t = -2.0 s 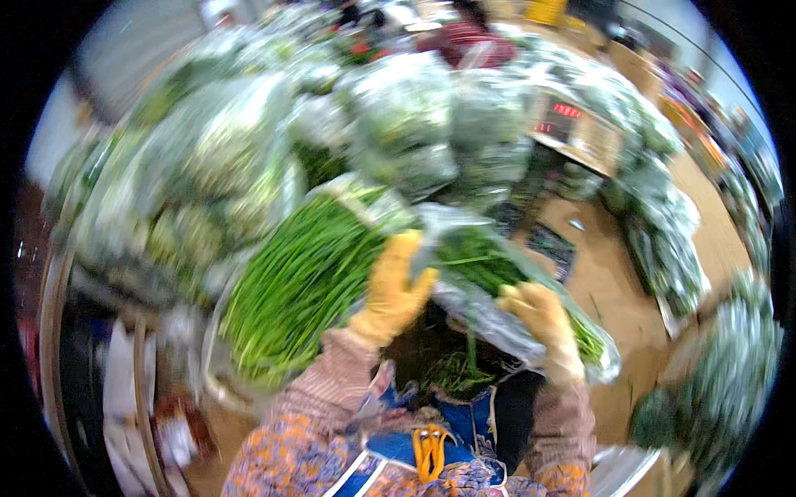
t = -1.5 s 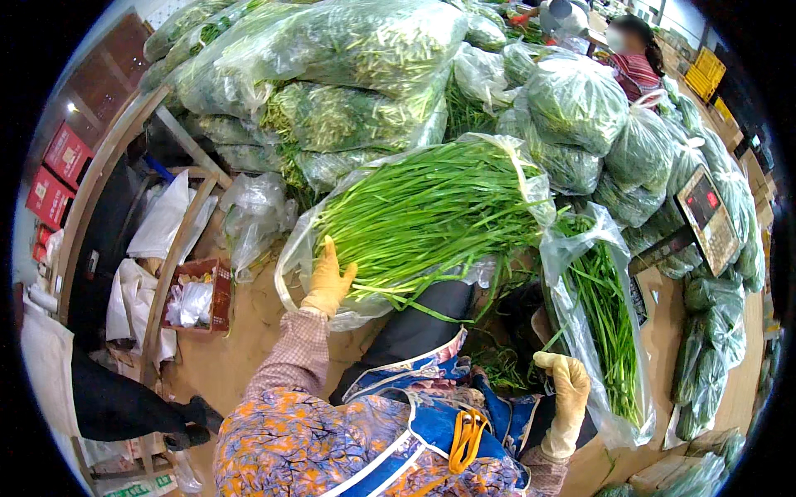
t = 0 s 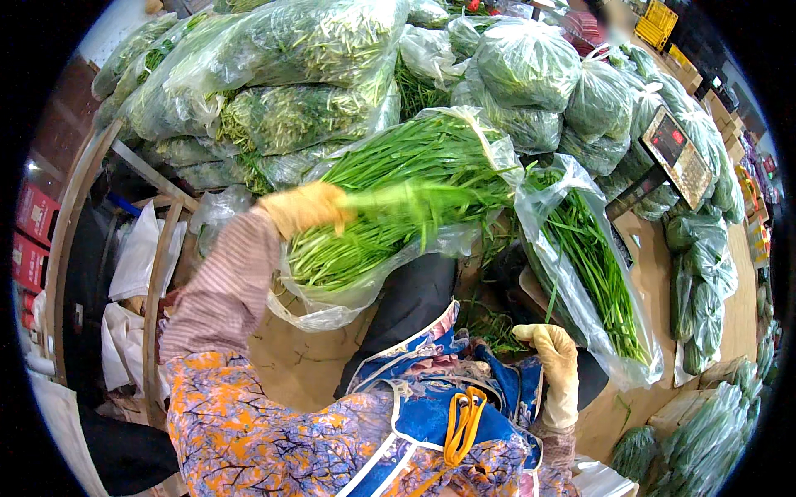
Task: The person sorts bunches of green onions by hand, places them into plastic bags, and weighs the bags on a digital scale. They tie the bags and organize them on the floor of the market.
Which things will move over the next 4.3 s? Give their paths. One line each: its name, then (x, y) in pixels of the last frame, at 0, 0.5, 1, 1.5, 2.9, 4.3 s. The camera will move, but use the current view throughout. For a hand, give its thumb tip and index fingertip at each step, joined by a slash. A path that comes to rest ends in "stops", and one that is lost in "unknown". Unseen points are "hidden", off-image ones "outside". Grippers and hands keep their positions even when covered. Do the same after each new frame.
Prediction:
bunch of green onions: (404, 201) (361, 198) (373, 196) (217, 28) (499, 305) (486, 309)
left hand: (351, 220)/(345, 221) (323, 243)/(323, 235) (318, 225)/(315, 211) (270, 61)/(288, 70) (385, 256)/(376, 228) (338, 285)/(315, 248)
right hand: (539, 331)/(528, 332) (530, 329)/(520, 331) (522, 336)/(514, 337) (492, 330)/(482, 331) (506, 341)/(528, 332) (497, 324)/(498, 320)

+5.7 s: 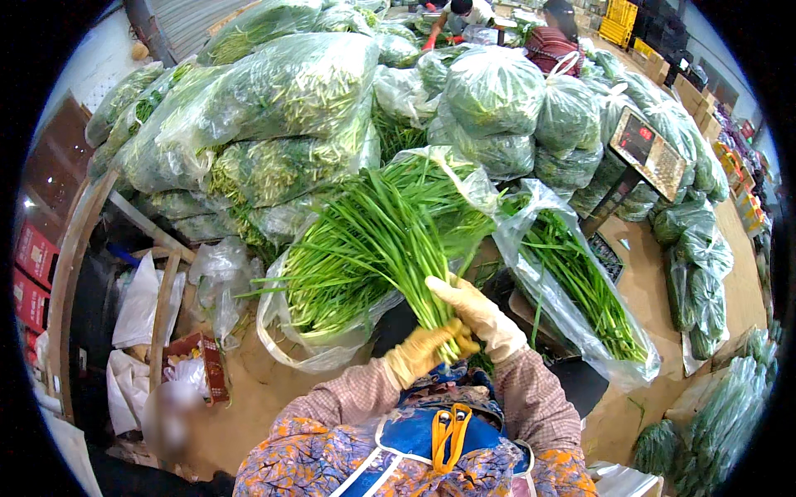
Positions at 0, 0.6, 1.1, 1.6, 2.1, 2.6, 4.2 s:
small clear plastic bag of green onions: (575, 276) (574, 281) (575, 282) (578, 290) (591, 303) (586, 282) (602, 283)
bunch of green onions: (398, 248) (437, 264) (574, 280) hidden hidden hidden hidden
left hand: (452, 325)/(464, 326) (518, 290)/(516, 259) (528, 185)/(527, 182) (515, 225)/(504, 183) (542, 232)/(538, 240) (529, 177)/(542, 187) (567, 238)/(571, 214)
right hand: (434, 283)/(427, 275) (500, 303)/(493, 246) (616, 301)/(618, 292) (657, 355)/(682, 345) (634, 382)/(635, 379) (671, 342)/(661, 333) (679, 317)/(678, 293)

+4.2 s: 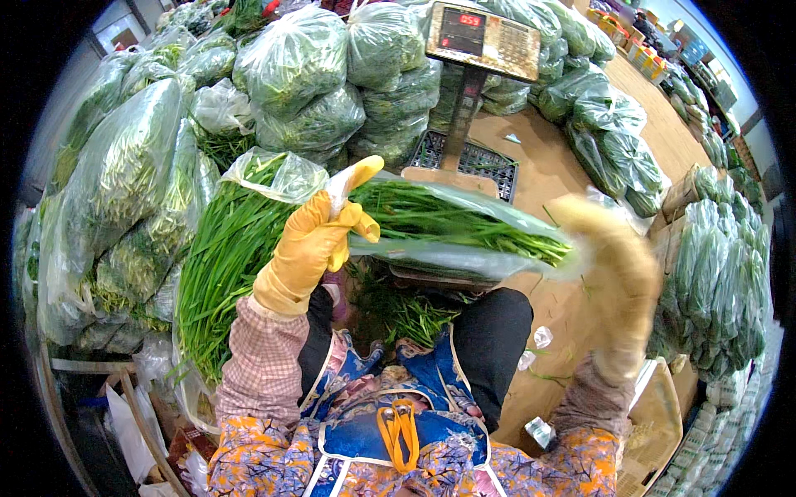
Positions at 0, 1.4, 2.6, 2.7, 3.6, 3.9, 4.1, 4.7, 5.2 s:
small clear plastic bag of green onions: (454, 230) (435, 237) (442, 239) (440, 234) (441, 243) (440, 240) (441, 239) (437, 239) (436, 246)
left hand: (359, 213)/(367, 171) (336, 222)/(342, 199) (493, 290)/(501, 260) (466, 287)/(470, 254) (354, 259)/(355, 222) (358, 260)/(349, 220) (354, 267)/(340, 219) (347, 279)/(333, 235) (366, 277)/(344, 224)
right hand: (583, 243)/(569, 209) (504, 217)/(498, 210) (561, 341)/(558, 327) (512, 327)/(503, 312) (567, 310)/(550, 312) (545, 347)/(543, 348) (468, 281)/(459, 266) (393, 212)/(389, 207) (448, 211)/(442, 225)

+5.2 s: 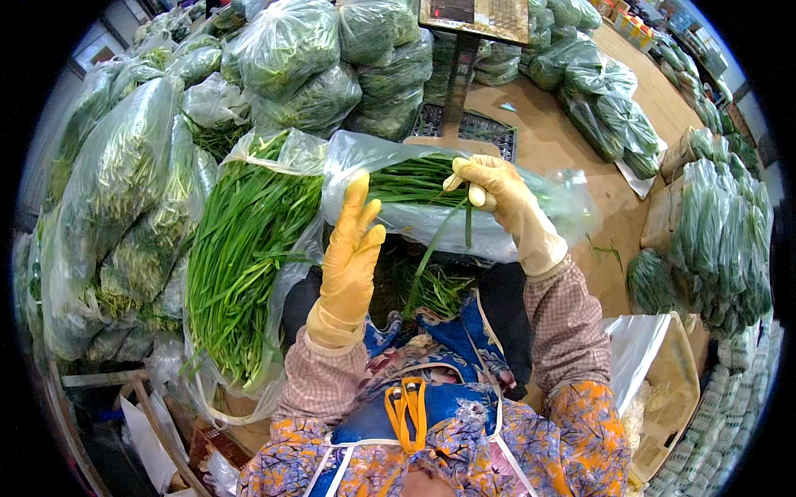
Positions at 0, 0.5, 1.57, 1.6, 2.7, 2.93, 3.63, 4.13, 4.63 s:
left hand: (385, 232)/(359, 180) (428, 301)/(435, 296) (357, 249)/(380, 247) (356, 246)/(381, 245) (413, 307)/(406, 271) (401, 265)/(407, 261) (332, 262)/(338, 246) (388, 248)/(341, 202) (349, 223)/(342, 188)
right hand: (458, 163)/(454, 178) (451, 281)/(458, 284) (418, 308)/(422, 316) (419, 300)/(417, 306) (402, 317)/(409, 316) (425, 319)/(426, 304) (438, 292)/(445, 259) (431, 263)/(412, 256) (388, 191)/(398, 199)

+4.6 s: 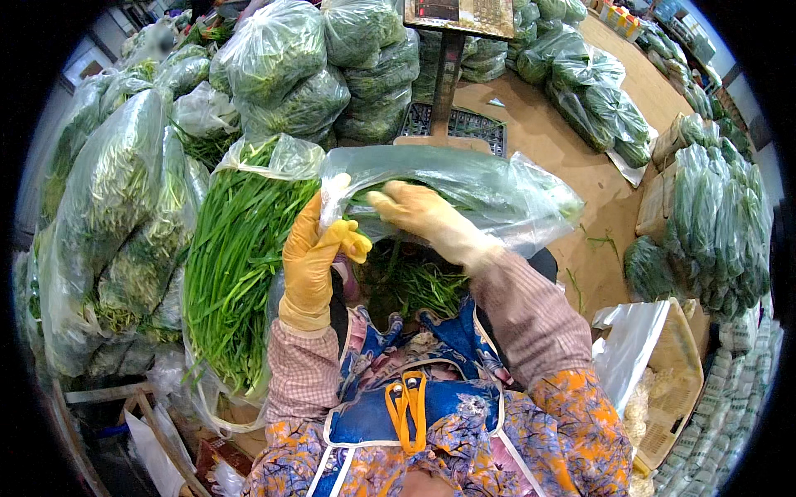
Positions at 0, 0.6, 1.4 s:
left hand: (348, 221)/(340, 187) (342, 155)/(345, 145) (334, 188)/(351, 195)
right hand: (386, 190)/(396, 198) (588, 208)/(586, 204) (563, 200)/(562, 195)

